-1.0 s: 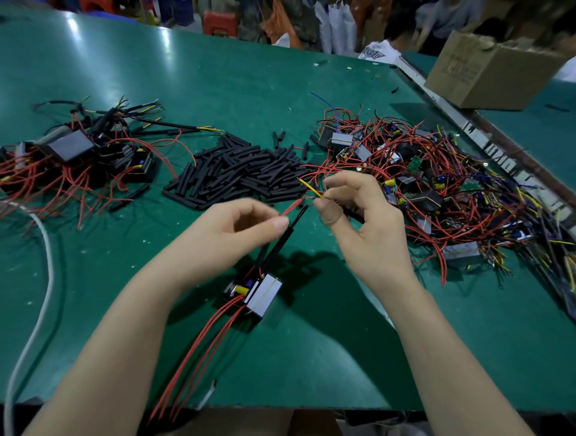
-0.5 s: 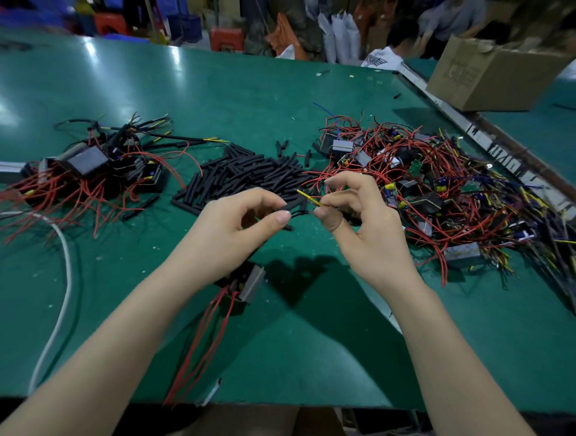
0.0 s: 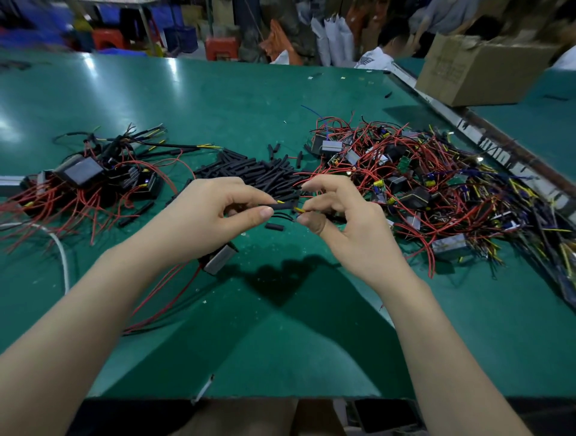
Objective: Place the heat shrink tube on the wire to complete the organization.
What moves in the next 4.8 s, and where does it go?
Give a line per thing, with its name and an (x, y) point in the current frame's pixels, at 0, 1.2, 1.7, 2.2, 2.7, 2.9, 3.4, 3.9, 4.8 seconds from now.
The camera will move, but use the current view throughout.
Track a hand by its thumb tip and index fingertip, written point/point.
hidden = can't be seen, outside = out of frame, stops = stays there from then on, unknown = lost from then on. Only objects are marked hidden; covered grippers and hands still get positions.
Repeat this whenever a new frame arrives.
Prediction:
driver module with red wires and black cable: (218, 258) (222, 275) (209, 272) (214, 275) (214, 284) (216, 282) (244, 220) (248, 218) (300, 197)
black heat shrink tube: hidden hidden hidden hidden hidden hidden (259, 225) (256, 229) (286, 214)
left hand: (273, 210)/(280, 205) (291, 217)/(291, 210) (282, 216)/(284, 214) (285, 218)/(286, 210) (288, 218)/(287, 207) (294, 218)/(294, 204) (256, 260)/(252, 243) (238, 250)/(243, 233) (281, 223)/(274, 217)
right hand: (298, 214)/(302, 188) (296, 212)/(300, 186) (303, 212)/(302, 214) (305, 206)/(302, 210) (304, 219)/(299, 218) (305, 218)/(299, 218) (311, 208)/(307, 208) (312, 210)/(308, 214) (305, 202)/(311, 203)

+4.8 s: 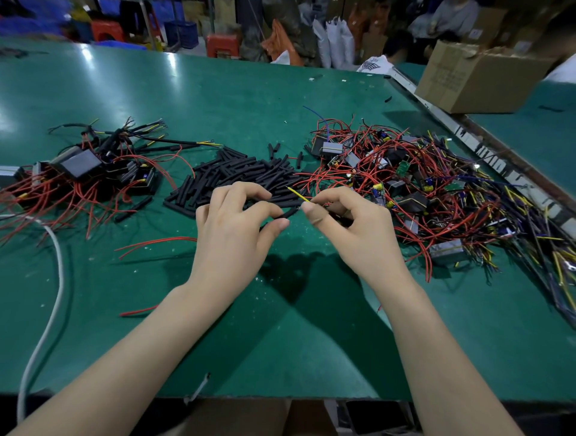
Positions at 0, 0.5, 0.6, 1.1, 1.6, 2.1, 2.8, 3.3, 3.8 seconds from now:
driver module with red wires and black cable: (301, 198) (301, 205) (302, 204) (294, 213) (294, 212) (285, 224) (174, 240) (55, 127) (100, 184)
black heat shrink tube: (286, 214) (288, 222) (291, 220) (286, 222) (289, 221) (276, 233) hidden hidden hidden
left hand: (281, 223)/(274, 217) (282, 227)/(275, 225) (286, 223)/(277, 225) (283, 226)/(273, 225) (287, 225)/(276, 223) (270, 226)/(265, 210) (209, 150)/(212, 166) (55, 16)/(70, 40) (115, 130)/(112, 139)
right hand: (307, 203)/(312, 204) (298, 215)/(306, 219) (300, 213)/(305, 219) (305, 214)/(308, 232) (303, 222)/(309, 220) (296, 228)/(303, 220) (230, 197)/(228, 186) (184, 211)/(181, 184) (188, 217)/(186, 189)

